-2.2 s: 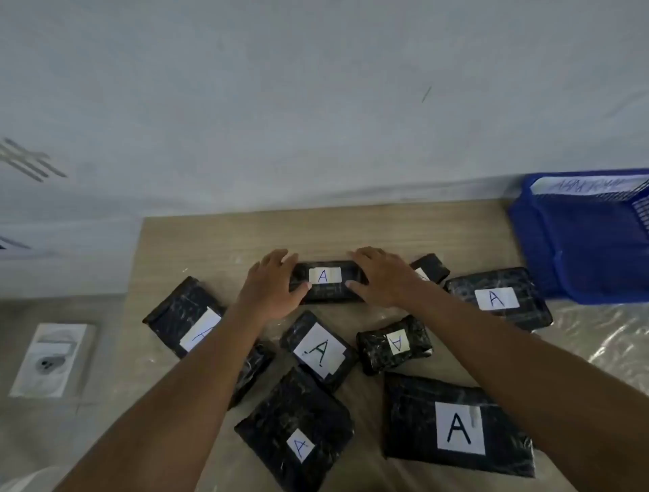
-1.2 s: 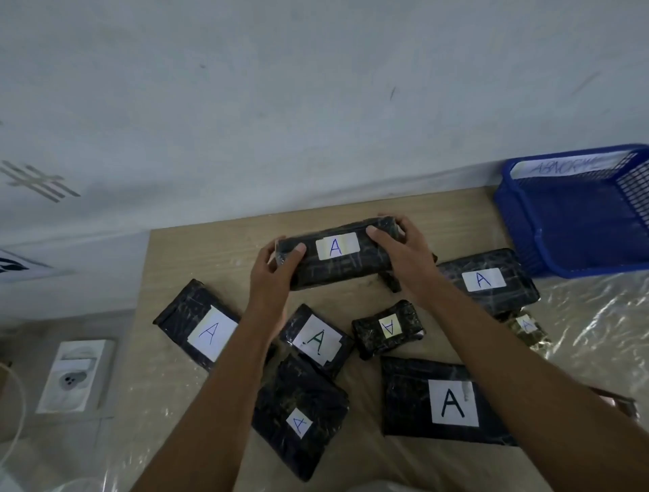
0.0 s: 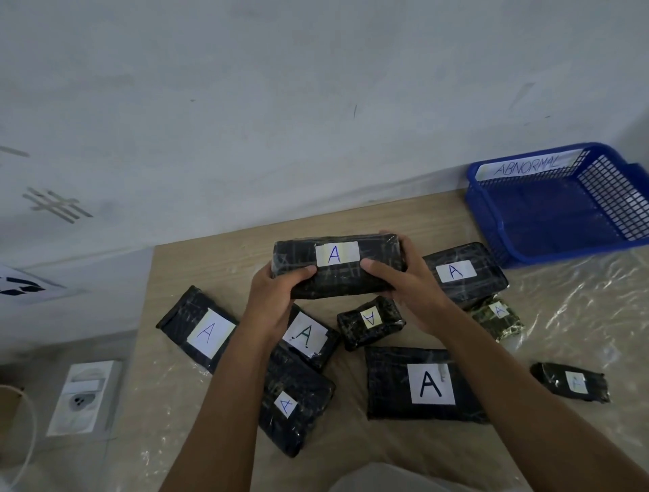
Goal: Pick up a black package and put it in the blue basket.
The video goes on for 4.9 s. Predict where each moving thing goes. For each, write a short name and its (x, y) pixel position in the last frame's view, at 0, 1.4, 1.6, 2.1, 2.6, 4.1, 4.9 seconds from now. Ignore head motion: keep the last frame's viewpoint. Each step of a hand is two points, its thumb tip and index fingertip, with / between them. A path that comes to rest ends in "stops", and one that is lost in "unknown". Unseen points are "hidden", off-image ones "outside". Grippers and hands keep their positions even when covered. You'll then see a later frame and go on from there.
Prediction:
long black package with blue A label: (339, 265) (343, 265) (337, 265) (353, 260) (345, 266) (341, 263) (340, 269)
left hand: (314, 272)/(309, 259) (317, 252)/(298, 267) (316, 253)/(295, 264) (317, 240)/(303, 239) (310, 259)/(289, 228) (307, 248)/(298, 251) (316, 254)/(291, 258)
right hand: (361, 266)/(374, 239) (365, 252)/(373, 253) (362, 243)/(373, 253) (398, 238)/(405, 220) (377, 244)/(389, 233) (377, 254)/(380, 246) (372, 251)/(387, 260)

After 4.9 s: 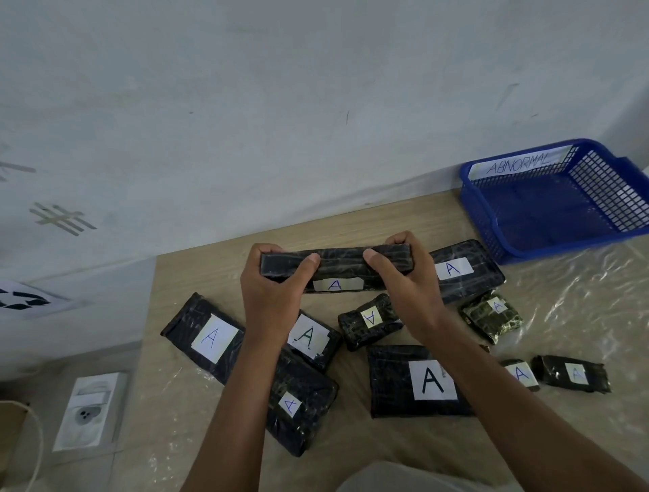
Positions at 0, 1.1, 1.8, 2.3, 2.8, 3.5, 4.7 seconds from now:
long black package with blue A label: (338, 268) (375, 243) (372, 259) (374, 270) (367, 267) (385, 257) (389, 262)
left hand: (314, 254)/(290, 259) (356, 220)/(358, 217) (366, 233)/(368, 248) (363, 236)/(366, 252) (359, 259)/(335, 230) (371, 223)/(389, 240) (369, 230)/(369, 249)
right hand: (367, 249)/(383, 257) (384, 225)/(387, 226) (386, 241)/(375, 246) (384, 247)/(376, 252) (388, 232)/(399, 215) (418, 231)/(395, 239) (444, 233)/(401, 247)

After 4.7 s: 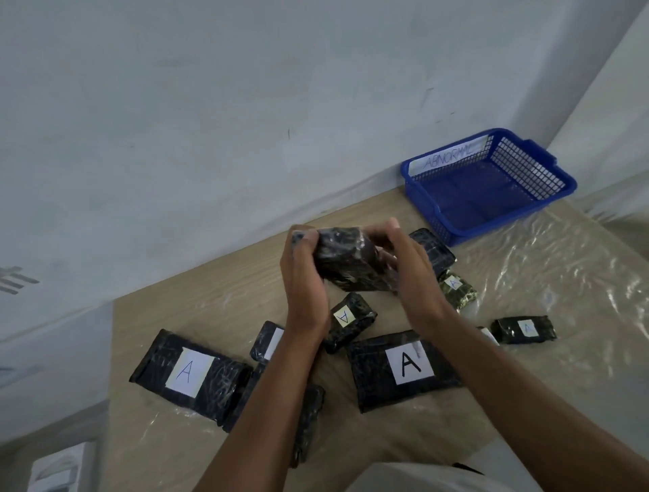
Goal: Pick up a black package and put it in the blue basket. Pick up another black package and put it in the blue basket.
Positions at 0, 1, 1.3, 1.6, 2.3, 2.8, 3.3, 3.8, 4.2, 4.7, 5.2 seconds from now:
long black package with blue A label: (347, 258) (492, 181) (474, 178) (453, 178) (439, 190) (444, 179) (449, 180) stops
small black package with yellowish A label: hidden (352, 262) (352, 262) (352, 262) (352, 262) (352, 262) (352, 262) (350, 265) (344, 245) (364, 233) (373, 233)
left hand: (321, 229)/(325, 247) (440, 180)/(453, 194) (430, 179)/(418, 189) (421, 186)/(420, 190) (420, 189)/(426, 197) (406, 188)/(395, 189) (344, 243)/(333, 238) (347, 267)/(340, 270) (336, 250)/(330, 238) (343, 224)/(347, 223) (355, 231)/(356, 223)
right hand: (388, 221)/(354, 240) (547, 150)/(552, 145) (516, 144)/(519, 140) (489, 151)/(493, 147) (455, 187)/(475, 163) (456, 173)/(454, 158) (380, 221)/(371, 211) (354, 259)/(348, 251) (350, 239)/(349, 231) (374, 217)/(373, 219) (383, 225)/(381, 220)

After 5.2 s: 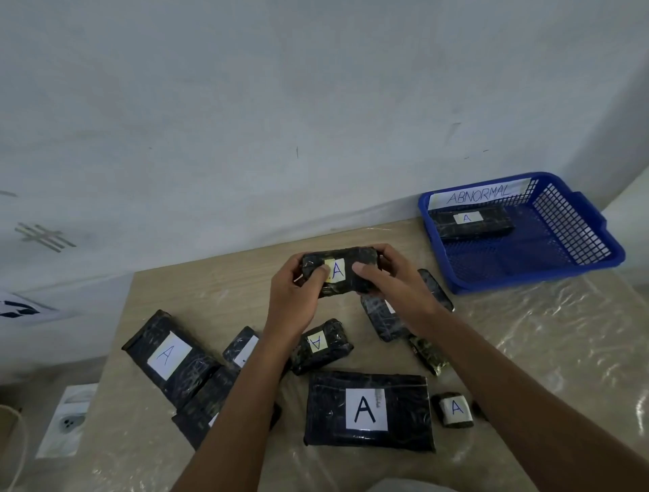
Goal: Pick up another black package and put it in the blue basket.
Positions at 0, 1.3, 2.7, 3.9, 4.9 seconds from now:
small black package with yellowish A label: (340, 271) (344, 270) (349, 274) (346, 281) (357, 270)
left hand: (324, 264)/(325, 258) (327, 270)/(329, 255) (327, 276)/(322, 252) (327, 273)/(333, 265) (328, 264)/(328, 244)
right hand: (354, 265)/(355, 258) (358, 270)/(356, 259) (360, 268)/(360, 253) (362, 265)/(360, 271) (377, 260)/(365, 252)

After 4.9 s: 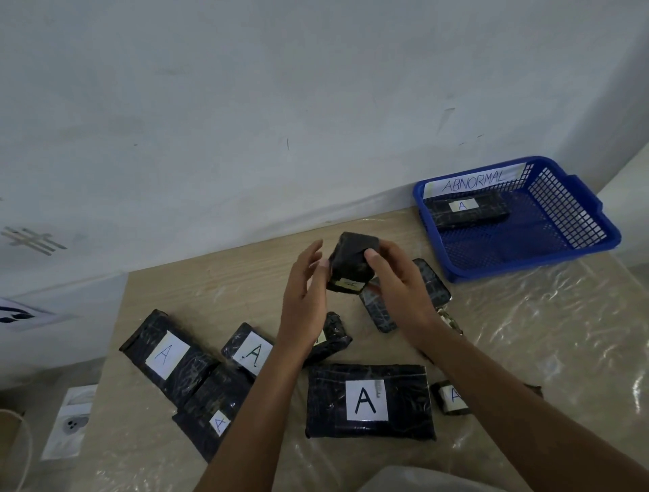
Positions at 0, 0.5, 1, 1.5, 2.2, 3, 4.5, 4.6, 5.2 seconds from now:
small black package with yellowish A label: (352, 263) (348, 271) (350, 273) (345, 274) (356, 270) (352, 269) (472, 229) (463, 230) (460, 234)
left hand: (322, 258)/(322, 237) (332, 256)/(347, 249) (336, 260)/(351, 250) (324, 249)/(344, 250) (332, 244)/(355, 249) (340, 264)/(354, 255) (436, 229)/(440, 243) stops
right hand: (371, 252)/(360, 245) (356, 257)/(353, 252) (358, 265)/(353, 253) (355, 275)/(353, 243) (359, 270)/(352, 241) (361, 268)/(355, 258) (493, 210)/(495, 208) (482, 208)/(483, 206) (483, 221)/(484, 227)

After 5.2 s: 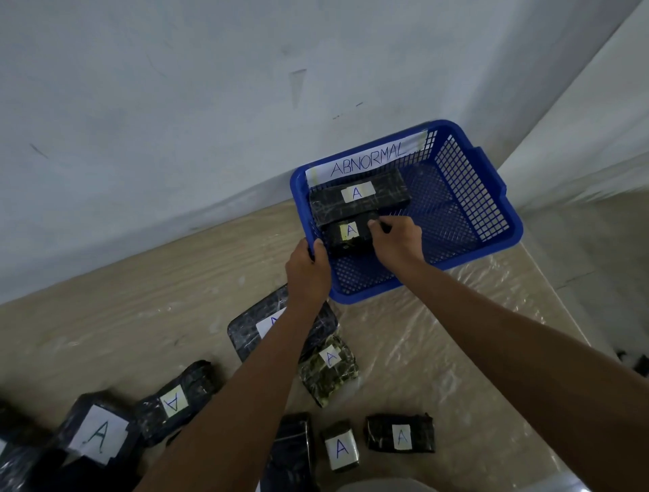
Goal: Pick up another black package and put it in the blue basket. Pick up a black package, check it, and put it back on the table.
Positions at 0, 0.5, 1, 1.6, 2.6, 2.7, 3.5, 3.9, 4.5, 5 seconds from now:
black package with green A label: (99, 432) (99, 432) (99, 432) (99, 432) (89, 446) (85, 447) (49, 418) (55, 419) (33, 413) (2, 425)
left hand: (315, 240)/(321, 258) (318, 238)/(322, 254) (231, 293)/(212, 265) (22, 445)/(10, 409) (79, 455)/(75, 420) (75, 454)/(71, 419) (27, 402)/(42, 392) (19, 409)/(32, 396) (14, 419)/(10, 400) outside
right hand: (373, 220)/(379, 223) (358, 253)/(376, 231) (287, 271)/(295, 226) (59, 424)/(58, 368) (96, 460)/(122, 409) (93, 455)/(110, 412) (66, 389)/(81, 374) (63, 385)/(93, 374) (47, 404)/(88, 354) (7, 440)/(58, 353)

